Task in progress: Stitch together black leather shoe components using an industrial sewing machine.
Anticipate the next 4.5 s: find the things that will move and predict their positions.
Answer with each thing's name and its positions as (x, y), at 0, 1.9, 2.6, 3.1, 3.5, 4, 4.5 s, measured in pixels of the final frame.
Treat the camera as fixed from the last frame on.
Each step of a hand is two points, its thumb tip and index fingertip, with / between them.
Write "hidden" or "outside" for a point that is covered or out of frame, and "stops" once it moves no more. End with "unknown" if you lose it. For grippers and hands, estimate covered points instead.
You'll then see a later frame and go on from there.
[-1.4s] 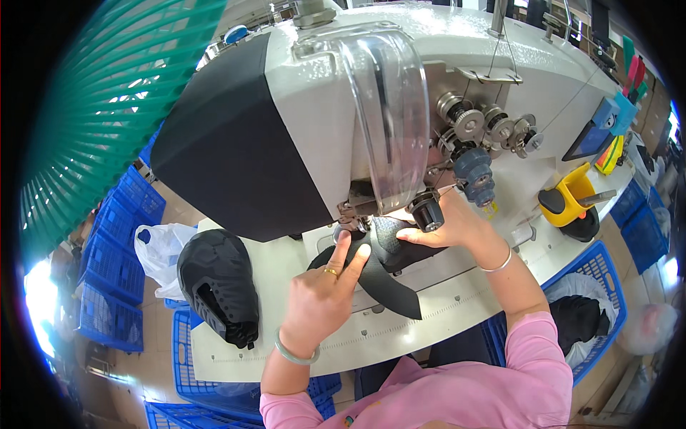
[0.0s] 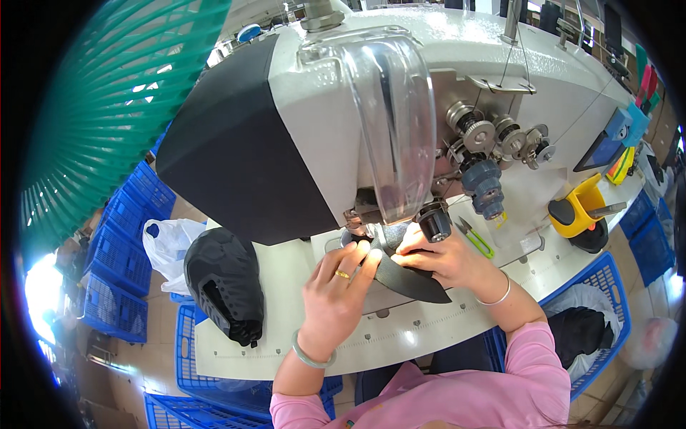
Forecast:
black shoe upper: (399, 245) (396, 260) (405, 244) (401, 249) (405, 257) (400, 255) (404, 264)
curved black leather strip: (405, 280) (384, 255) (395, 267) (385, 254) (392, 269) (393, 269) (385, 255)
left hand: (362, 275)/(373, 256) (361, 263)/(364, 244) (365, 271)/(375, 250) (363, 261)/(369, 243) (365, 265)/(371, 251) (363, 271)/(375, 254) (363, 261)/(370, 245)
right hand: (414, 268)/(399, 259) (398, 275)/(384, 255) (401, 282)/(387, 260) (383, 275)/(381, 254) (394, 285)/(384, 264) (408, 277)/(396, 260) (393, 278)/(386, 258)

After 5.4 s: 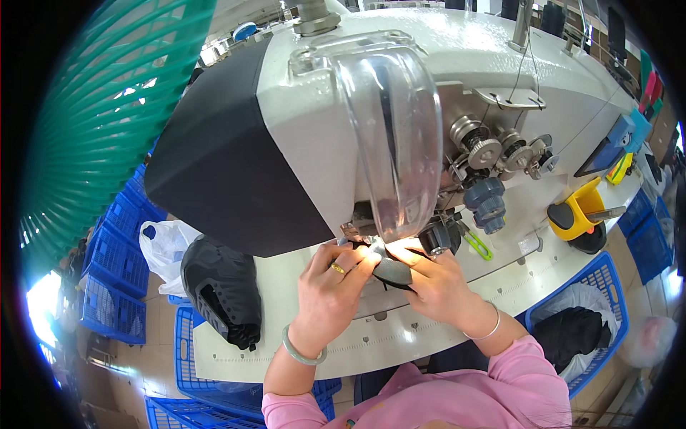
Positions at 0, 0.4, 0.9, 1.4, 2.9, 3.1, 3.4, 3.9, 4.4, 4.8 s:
black shoe upper: (401, 262) (402, 259) (394, 258) (404, 261) (407, 247) (407, 249) (401, 261) (399, 271) (394, 276) (393, 277)
curved black leather strip: (391, 271) (386, 267) (369, 240) (383, 271) (382, 264) (378, 263) (370, 255) (373, 255) (367, 244) (367, 246)
left hand: (362, 272)/(371, 259) (356, 271)/(369, 253) (357, 250)/(358, 240) (360, 275)/(369, 262) (359, 272)/(372, 254) (357, 273)/(369, 253) (360, 274)/(365, 254) (360, 271)/(369, 254) (358, 261)/(357, 249) (361, 266)/(362, 257)
right hand: (404, 283)/(393, 269) (396, 284)/(387, 265) (383, 277)/(376, 255) (401, 284)/(390, 270) (401, 281)/(388, 259) (391, 282)/(381, 261) (408, 267)/(397, 243) (400, 271)/(389, 244) (395, 270)/(388, 239) (395, 266)/(389, 233)

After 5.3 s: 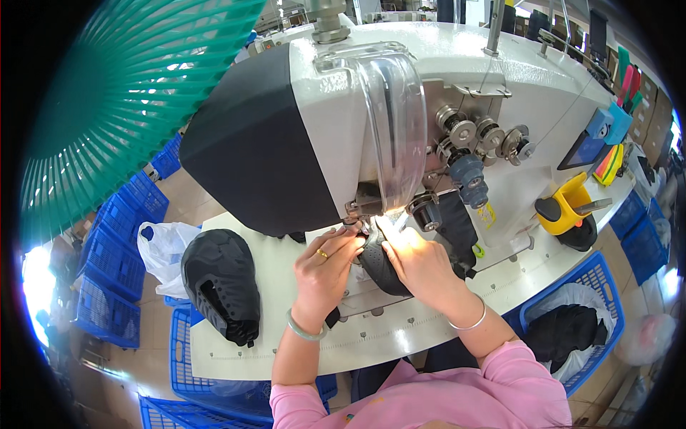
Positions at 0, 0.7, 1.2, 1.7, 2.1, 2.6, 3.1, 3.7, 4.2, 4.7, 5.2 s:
black shoe upper: (386, 266) (405, 254) (394, 241) (375, 237) (367, 224) (370, 220) (312, 290) (398, 328) (396, 330) (391, 327) (224, 289)
left hand: (355, 250)/(358, 240) (365, 251)/(367, 243) (336, 227)/(336, 221) (342, 228)/(339, 228) (334, 220)/(333, 216) (329, 201)/(328, 190) (301, 255)/(285, 252) (373, 277)/(385, 290) (372, 290)/(381, 291) (364, 302)/(374, 293) (194, 271)/(178, 275)
right hand: (386, 252)/(384, 227) (381, 227)/(386, 218) (394, 217)/(389, 200) (401, 254)/(385, 233) (400, 239)/(386, 223) (401, 213)/(400, 200) (357, 271)/(341, 248) (393, 274)/(387, 293) (386, 267)/(393, 290) (380, 274)/(385, 293) (398, 308)/(386, 305)

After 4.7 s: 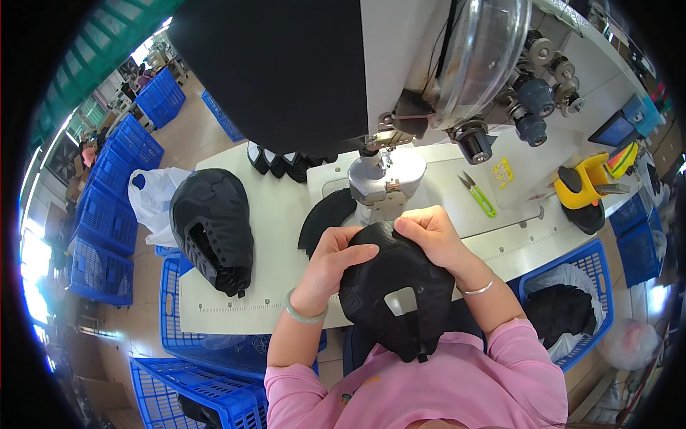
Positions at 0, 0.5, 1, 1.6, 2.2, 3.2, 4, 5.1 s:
black shoe upper: (397, 282) (215, 233) (215, 225) stops
black shoe upper: hidden hidden (585, 211) (617, 229) (408, 227) (398, 217) (406, 210) (406, 194)
curved black leather strip: hidden hidden hidden hidden (306, 199) (370, 205) (368, 205) (360, 218)
left hand: (372, 251)/(384, 242) (184, 215)/(167, 222) (173, 202)/(158, 190) (316, 219)/(314, 199) (318, 207)/(309, 181) (374, 221)/(382, 198) (378, 213)/(390, 189) (369, 212)/(380, 188)
right hand: (392, 222)/(395, 244) (405, 261)/(392, 257) (585, 215)/(594, 215) (621, 241)/(623, 235) (448, 215)/(427, 199) (428, 222)/(406, 201) (446, 208)/(414, 192) (429, 230)/(409, 208)

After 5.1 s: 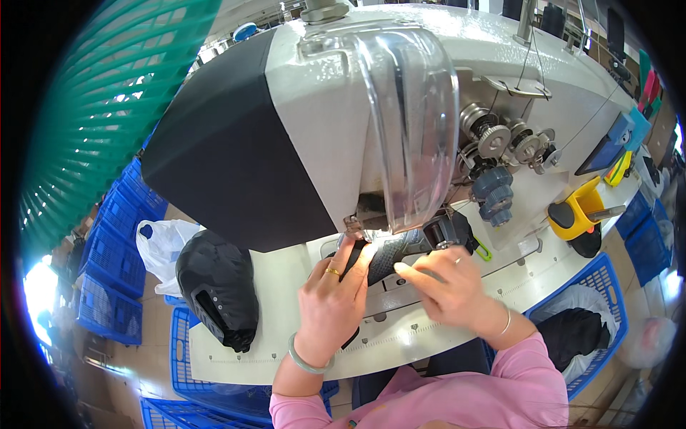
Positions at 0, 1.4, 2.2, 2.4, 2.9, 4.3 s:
black shoe upper: (394, 255) (404, 265) (404, 255) (403, 250) (405, 264) (399, 259)
curved black leather strip: (352, 281) (361, 311) (393, 296) (401, 291) (381, 257) (385, 255)
left hand: (360, 275)/(368, 252) (364, 266)/(369, 248) (351, 287)/(376, 261) (355, 285)/(376, 258) (355, 267)/(361, 249) (360, 264)/(365, 248)
right hand: (420, 285)/(397, 269) (396, 270)/(388, 239) (409, 242)/(415, 232) (408, 254)/(409, 235) (412, 268)/(391, 259) (406, 260)/(390, 254)

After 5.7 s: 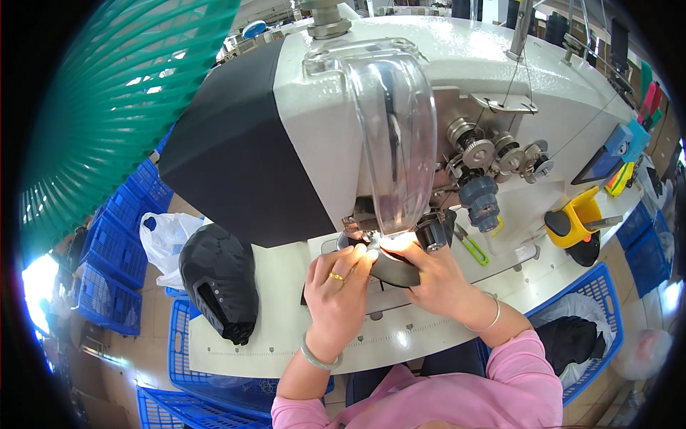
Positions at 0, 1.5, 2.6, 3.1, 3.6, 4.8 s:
black shoe upper: (403, 249) (400, 261) (388, 263) (401, 262) (400, 259) (405, 257)
curved black leather strip: (393, 270) (390, 275) (372, 240) (386, 276) stops
left hand: (361, 272)/(370, 255) (360, 278)/(373, 259) (362, 256)/(363, 245) (359, 278)/(370, 262) stops
right hand: (401, 279)/(383, 261) (401, 286)/(389, 271) (375, 282)/(371, 264) (403, 288)/(387, 270) (404, 280)/(387, 261) (404, 281)/(388, 264)

